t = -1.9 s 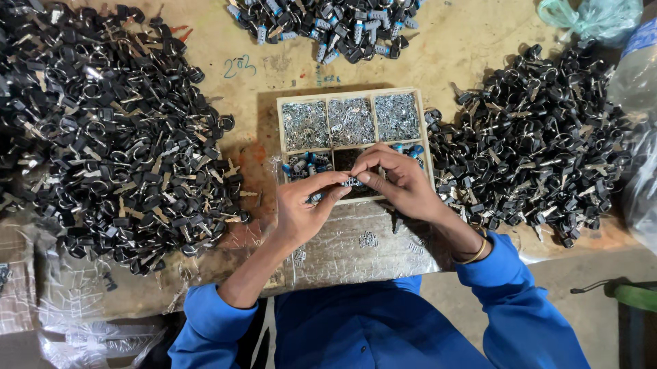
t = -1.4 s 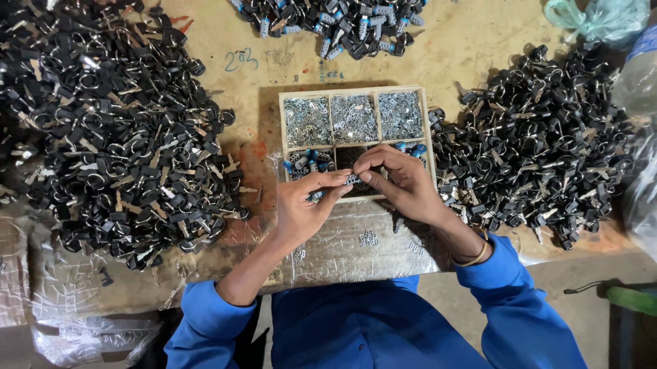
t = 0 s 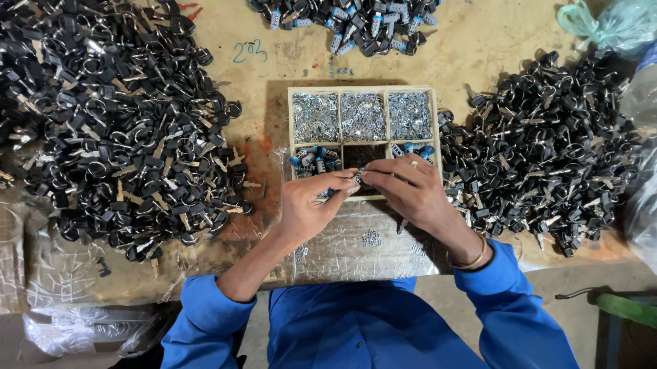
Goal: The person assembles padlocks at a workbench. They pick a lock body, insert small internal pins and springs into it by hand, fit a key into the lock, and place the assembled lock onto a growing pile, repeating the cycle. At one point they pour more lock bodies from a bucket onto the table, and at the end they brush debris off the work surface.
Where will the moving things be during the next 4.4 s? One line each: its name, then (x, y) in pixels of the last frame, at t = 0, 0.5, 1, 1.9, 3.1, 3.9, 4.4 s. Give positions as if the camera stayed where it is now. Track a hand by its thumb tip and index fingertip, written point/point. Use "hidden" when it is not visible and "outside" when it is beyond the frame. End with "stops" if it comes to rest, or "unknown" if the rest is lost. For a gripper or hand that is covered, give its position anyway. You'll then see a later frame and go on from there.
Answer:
grey lock cylinder with blue cap: (358, 176) (361, 178) (364, 181) (361, 180) (362, 179) (360, 176) (351, 214)
left hand: (350, 187)/(350, 181) (351, 186)/(349, 178) (352, 188)/(352, 183) (351, 186)/(350, 181) (352, 187)/(349, 181) (351, 184)/(348, 176) (341, 226)/(335, 218)
right hand: (375, 185)/(367, 174) (373, 181)/(364, 169) (372, 179)/(368, 172) (371, 177)/(370, 170) (372, 174)/(370, 167) (396, 170)/(374, 152) (409, 229)/(412, 207)

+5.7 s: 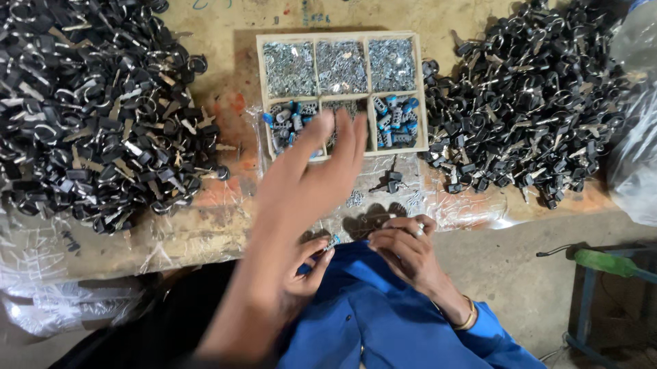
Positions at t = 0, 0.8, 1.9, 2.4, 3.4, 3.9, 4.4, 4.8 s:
left hand: (333, 175)/(329, 170) (330, 251)/(328, 241) (334, 250)/(327, 239) (337, 251)/(334, 245) (334, 250)/(328, 238) (334, 251)/(331, 240) (329, 249)/(323, 238) (328, 249)/(322, 238)
right hand: (372, 249)/(373, 243) (343, 243)/(346, 225) (366, 250)/(365, 242) (348, 247)/(355, 238) (352, 240)/(350, 232) (349, 243)/(353, 228) (351, 237)/(353, 214) (349, 253)/(351, 220)

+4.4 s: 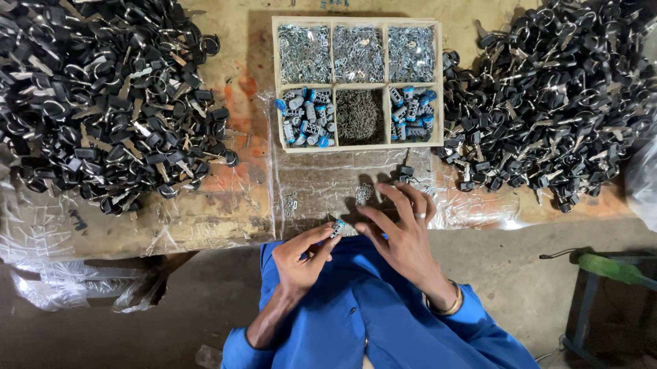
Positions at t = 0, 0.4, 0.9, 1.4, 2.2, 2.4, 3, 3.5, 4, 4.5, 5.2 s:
grey lock cylinder with blue cap: (337, 228) (336, 229) (337, 228) (342, 229) (343, 229) (343, 228) (328, 223) (280, 220) (321, 216) (334, 232) (342, 237)
left hand: (334, 241)/(329, 230) (333, 241)/(328, 229) (335, 240)/(329, 228) (338, 240)/(336, 233) (339, 240)/(334, 230) (339, 239)/(337, 228) (322, 236)/(318, 226) (281, 231)/(272, 223) (319, 231)/(314, 217) (330, 241)/(326, 227) (340, 241)/(313, 249)
right hand: (358, 229)/(362, 206) (355, 245)/(359, 213) (359, 236)/(360, 229) (352, 245)/(352, 235) (368, 247)/(364, 237) (358, 239)/(349, 226) (337, 235)/(328, 221) (311, 251)/(298, 244) (328, 226)/(323, 215) (344, 242)/(337, 219) (393, 198)/(397, 177)

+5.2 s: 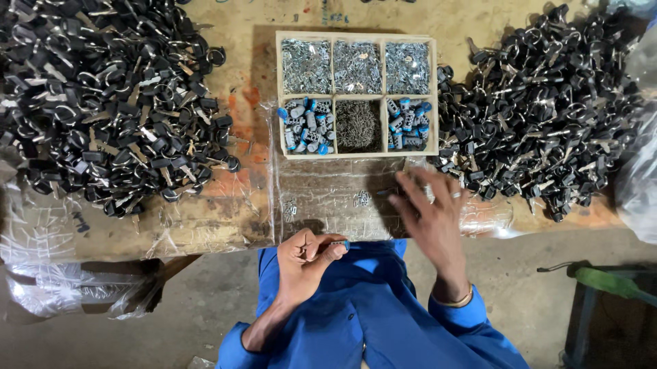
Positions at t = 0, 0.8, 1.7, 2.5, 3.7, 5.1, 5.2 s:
black-headed keys on a ring: (409, 182) (374, 238) hidden hidden hidden hidden hidden
grey lock cylinder with blue cap: hidden hidden hidden (404, 104) (348, 124) (348, 140) (347, 140)
left hand: (339, 248)/(312, 256) (337, 239)/(309, 249) (364, 284)/(360, 269) (401, 131)/(395, 117) (346, 134)/(345, 116) (347, 145)/(342, 134) (346, 145)/(343, 134)
right hand: (391, 207)/(395, 186) (373, 244)/(370, 236) (494, 151)/(508, 140) (437, 178)/(452, 178) (370, 126)/(372, 116) (359, 140)/(353, 132) (359, 141)/(353, 132)

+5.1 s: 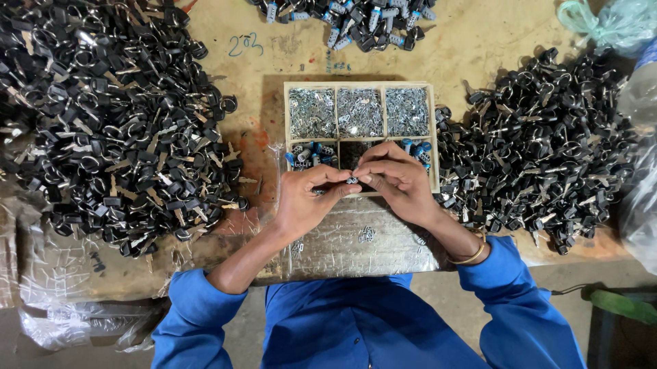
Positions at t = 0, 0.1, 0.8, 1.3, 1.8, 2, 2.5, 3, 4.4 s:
right hand: (363, 180)/(357, 173) (362, 181)/(357, 174) (371, 172)/(367, 160) (368, 173)/(368, 165) (365, 181)/(357, 173) stops

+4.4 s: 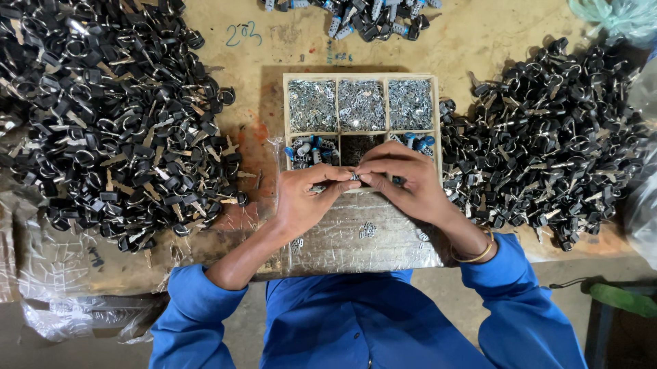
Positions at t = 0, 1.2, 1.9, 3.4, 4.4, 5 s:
grey lock cylinder with blue cap: (355, 176) (359, 169) (359, 169) (337, 210) (313, 268) (328, 268)
left hand: (350, 182)/(348, 174) (349, 179)/(347, 169) (351, 179)/(347, 170) (328, 221)/(319, 210) (314, 278)/(305, 265) (327, 279)/(319, 267)
right hand: (368, 175)/(363, 167) (371, 173)/(368, 157) (372, 170)/(373, 160) (400, 232)/(400, 220) (343, 279)/(343, 245) (348, 283)/(343, 267)

